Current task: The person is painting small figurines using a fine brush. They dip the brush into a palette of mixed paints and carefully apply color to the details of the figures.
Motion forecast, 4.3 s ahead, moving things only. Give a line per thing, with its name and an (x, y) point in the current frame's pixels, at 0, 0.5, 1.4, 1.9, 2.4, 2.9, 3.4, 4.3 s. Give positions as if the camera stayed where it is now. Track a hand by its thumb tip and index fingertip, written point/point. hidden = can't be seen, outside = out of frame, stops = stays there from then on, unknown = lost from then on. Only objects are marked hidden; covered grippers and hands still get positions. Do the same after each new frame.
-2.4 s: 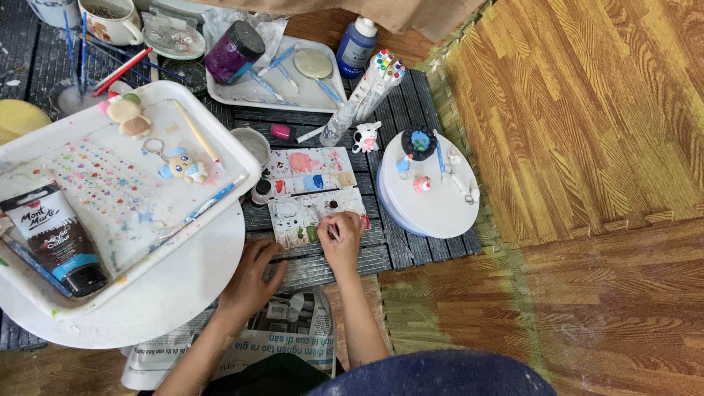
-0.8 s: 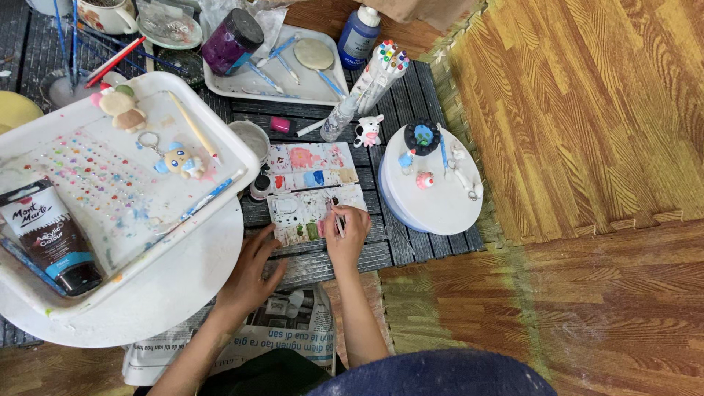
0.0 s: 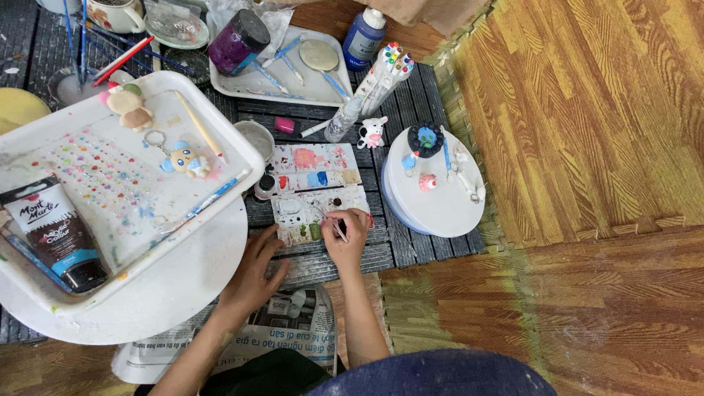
fine white-handled paintbrush: (336, 227) (334, 225) (351, 226) (352, 223) (344, 224) (356, 222) (359, 219) (355, 210)
right hand: (327, 221)/(328, 217) (325, 217)/(327, 213) (339, 225)/(343, 218) (341, 223)/(345, 216) (330, 222)/(336, 217) (341, 221)/(349, 217) (344, 218)/(353, 213) (341, 207)/(352, 205)

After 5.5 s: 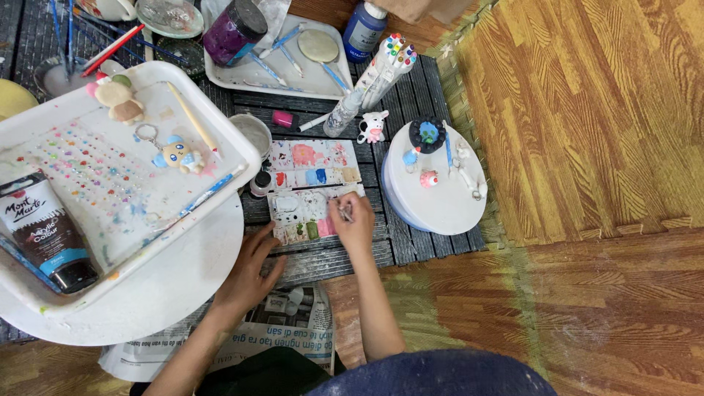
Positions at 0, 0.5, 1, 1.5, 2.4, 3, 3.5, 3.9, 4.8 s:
fine white-handled paintbrush: (342, 211) (331, 210) (360, 227) hidden hidden hidden hidden hidden hidden
left hand: (284, 260)/(276, 242) (283, 260)/(277, 243) (284, 261)/(279, 243) (280, 252)/(287, 246) (281, 247)/(266, 222) stops
right hand: (332, 202)/(344, 207) (320, 202)/(333, 206) (346, 214)/(353, 220) (306, 247)/(312, 229) (313, 207)/(318, 197) (305, 208)/(303, 199) (304, 206)/(302, 203) (350, 162)/(354, 158) (329, 208)/(324, 198)

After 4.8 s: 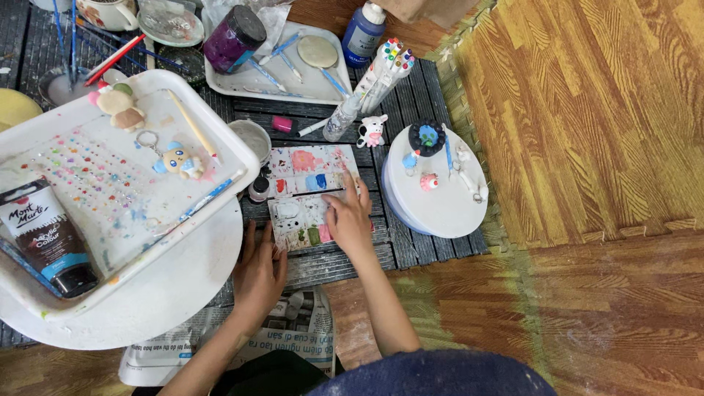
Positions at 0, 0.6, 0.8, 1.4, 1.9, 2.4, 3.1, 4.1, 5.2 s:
left hand: (283, 252)/(271, 229) (282, 253)/(270, 227) (282, 253)/(271, 226) (283, 254)/(270, 227) (282, 254)/(270, 226) (284, 254)/(272, 228) (285, 252)/(273, 227) (288, 256)/(276, 230) (302, 257)/(302, 236)
right hand: (331, 210)/(325, 201) (318, 211)/(306, 201) (314, 218)/(307, 206) (321, 207)/(325, 205) (329, 208)/(324, 201) (338, 208)/(333, 203) (317, 197)/(318, 196) (323, 198)/(320, 192) (335, 240)/(333, 234)

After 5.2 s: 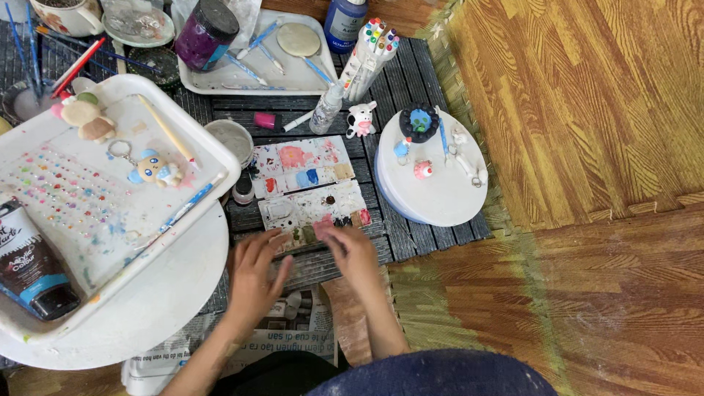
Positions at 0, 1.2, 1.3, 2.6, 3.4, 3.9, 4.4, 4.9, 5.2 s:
fine white-handled paintbrush: hidden (330, 207) (331, 207) (353, 203) (348, 198) (339, 209) (339, 205) (336, 202) (342, 208)
left hand: (289, 260)/(287, 239) (272, 255)/(268, 241) (272, 255)/(268, 241) (279, 294)/(281, 288) (272, 272)/(274, 253) stops
right hand: (325, 238)/(323, 232) (332, 209)/(330, 203) (333, 207)/(331, 203) (352, 205)/(352, 197) (349, 202)/(347, 193) (340, 213)/(338, 204) (350, 211)/(346, 203) stops

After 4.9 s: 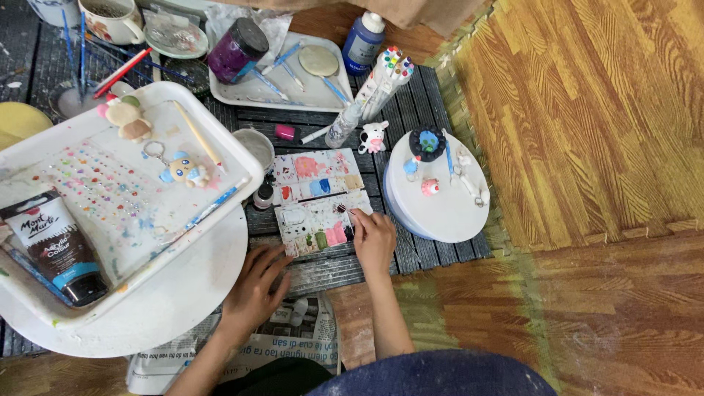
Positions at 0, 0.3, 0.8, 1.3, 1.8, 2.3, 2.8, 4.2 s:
fine white-handled paintbrush: (349, 212) (354, 219) (351, 217) (352, 216) (350, 211) (335, 257) (362, 229) (348, 216)
left hand: (287, 277)/(288, 257) (287, 275)/(288, 257) (286, 276)/(287, 258) (285, 274)/(288, 256) (283, 275)/(286, 256) (310, 263)/(310, 249) (295, 301)/(288, 298) (291, 272)/(283, 246)
right hand: (356, 219)/(354, 212) (361, 223)/(358, 215) (359, 223)/(357, 216) (359, 221)/(358, 214) (358, 217)/(356, 210) (337, 261)/(333, 255) (360, 233)/(359, 225) (357, 221)/(357, 215)

